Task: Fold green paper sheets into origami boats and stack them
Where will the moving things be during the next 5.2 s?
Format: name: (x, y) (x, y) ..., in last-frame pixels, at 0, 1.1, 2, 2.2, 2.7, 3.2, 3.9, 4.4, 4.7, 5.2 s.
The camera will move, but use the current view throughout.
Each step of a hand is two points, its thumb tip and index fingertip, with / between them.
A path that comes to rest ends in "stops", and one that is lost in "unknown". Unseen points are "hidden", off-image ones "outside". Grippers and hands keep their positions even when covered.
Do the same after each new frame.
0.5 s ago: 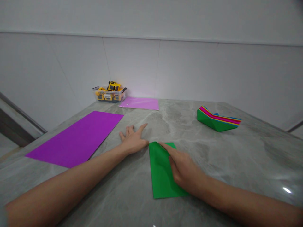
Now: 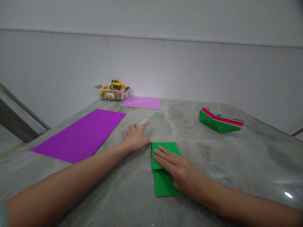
left hand: (148, 142)/(148, 123) (150, 143)/(149, 127) (150, 144)/(149, 128) (150, 144)/(149, 128) (151, 145)/(149, 127) (152, 146)/(150, 128) (157, 182)/(150, 140) (157, 183)/(154, 142) stops
right hand: (178, 173)/(153, 157) (171, 162)/(156, 160) (170, 162)/(157, 159) (170, 162)/(157, 161) (168, 161)/(159, 160) (161, 165)/(160, 167) (160, 170)/(156, 163) (160, 170)/(155, 161) (161, 170)/(154, 161) (163, 173)/(154, 161)

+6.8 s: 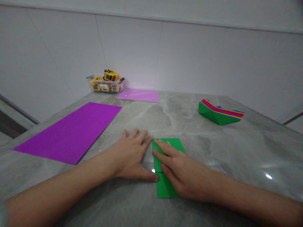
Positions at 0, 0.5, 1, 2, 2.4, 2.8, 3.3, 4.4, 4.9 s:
folded green paper sheet: (171, 168) (172, 168) (172, 168) (174, 168) (173, 166) (173, 165) (173, 158) (171, 146) (174, 149)
left hand: (159, 180)/(156, 137) (158, 179)/(157, 139) (159, 180)/(157, 138) (165, 190)/(160, 141) (168, 174)/(159, 137) (168, 152)/(171, 138) (172, 146)/(173, 139) (164, 136)/(169, 138) (165, 139)/(170, 145)
right hand: (163, 167)/(151, 154) (164, 170)/(152, 152) (165, 169)/(152, 153) (165, 170)/(152, 152) (166, 167)/(154, 150) (166, 158)/(155, 140) (165, 154)/(155, 134) (171, 150)/(160, 130) (175, 156)/(162, 135)

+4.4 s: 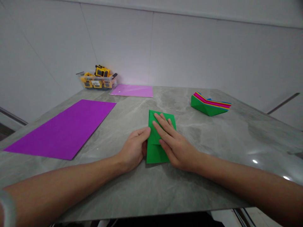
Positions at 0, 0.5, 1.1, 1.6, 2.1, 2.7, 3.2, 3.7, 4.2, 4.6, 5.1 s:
folded green paper sheet: (162, 137) (164, 138) (165, 140) (165, 141) (177, 152) (179, 155) (177, 157) (174, 155) (175, 158) (175, 158) (173, 154)
left hand: (155, 128)/(161, 130) (156, 130)/(161, 135) (157, 135)/(164, 136) (159, 134)/(163, 141) (171, 142)/(169, 154) (169, 148)/(164, 161) (167, 146)/(166, 159) (169, 148)/(172, 167) (168, 148)/(165, 168) (167, 148)/(165, 167) (169, 148)/(166, 163)
right hand: (163, 140)/(151, 122) (166, 145)/(153, 126) (167, 145)/(154, 128) (167, 148)/(153, 129) (167, 129)/(169, 133) (158, 133)/(177, 134) (155, 133)/(177, 130) (153, 132)/(169, 133) (155, 140)/(171, 133) (154, 139)/(170, 133) (155, 137)/(169, 133)

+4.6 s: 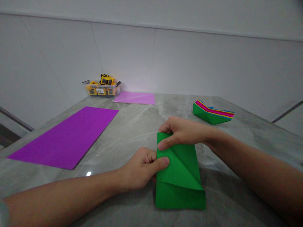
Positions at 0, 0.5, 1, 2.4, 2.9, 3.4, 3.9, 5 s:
folded green paper sheet: (179, 171) (177, 167) (177, 166) (160, 137) (177, 172) (175, 177) (169, 176) (159, 146)
left hand: (170, 160)/(169, 181) (173, 160)/(170, 176) (171, 164)/(173, 178) (158, 139)/(153, 152) (172, 165)/(166, 182) (169, 153)/(159, 173) (166, 151)/(160, 167) (151, 133)/(147, 149)
right hand: (157, 150)/(173, 144) (158, 148)/(172, 144) (158, 146)/(173, 140) (150, 125)/(159, 105) (160, 148)/(172, 143) (154, 140)/(172, 139) (158, 151)/(166, 155) (157, 133)/(156, 129)

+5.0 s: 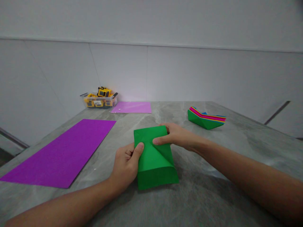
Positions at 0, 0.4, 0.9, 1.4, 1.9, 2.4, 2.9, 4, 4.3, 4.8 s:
folded green paper sheet: (155, 157) (162, 170) (162, 180) (160, 181) (157, 179) (156, 176) (158, 176) (160, 155) (162, 141) (161, 143)
left hand: (146, 144)/(144, 160) (152, 152)/(143, 171) (157, 164)/(156, 175) (155, 161)/(151, 172) (155, 158)/(151, 169) (152, 155)/(150, 165) (152, 154)/(153, 163) (152, 148)/(151, 167) (151, 145)/(143, 142) (149, 145)/(143, 154)
right hand: (152, 144)/(151, 139) (157, 157)/(153, 148) (159, 172)/(151, 161) (161, 175)/(148, 162) (161, 173)/(148, 163) (166, 176)/(150, 174) (169, 175)/(153, 176) (168, 160)/(159, 161) (165, 148)/(161, 150) (165, 151)/(157, 151)

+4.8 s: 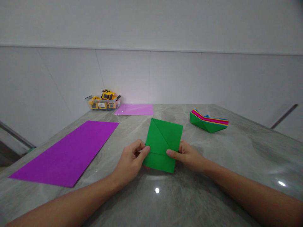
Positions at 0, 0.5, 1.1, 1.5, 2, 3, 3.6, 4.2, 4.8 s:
folded green paper sheet: (163, 145) (162, 149) (157, 160) (156, 156) (155, 148) (154, 154) (157, 164) (155, 157) (155, 159)
left hand: (151, 147)/(145, 156) (152, 149)/(143, 156) (151, 147)/(153, 151) (155, 148)/(153, 147) (155, 147)/(152, 141) (154, 145)/(153, 138) (159, 154)/(157, 148) stops
right hand: (167, 153)/(159, 153) (167, 154)/(157, 152) (168, 169)/(156, 170) (160, 168)/(160, 173) (161, 160)/(162, 174) (164, 158)/(166, 169) (167, 168)/(166, 176) (160, 161)/(171, 173) (166, 171)/(173, 182)

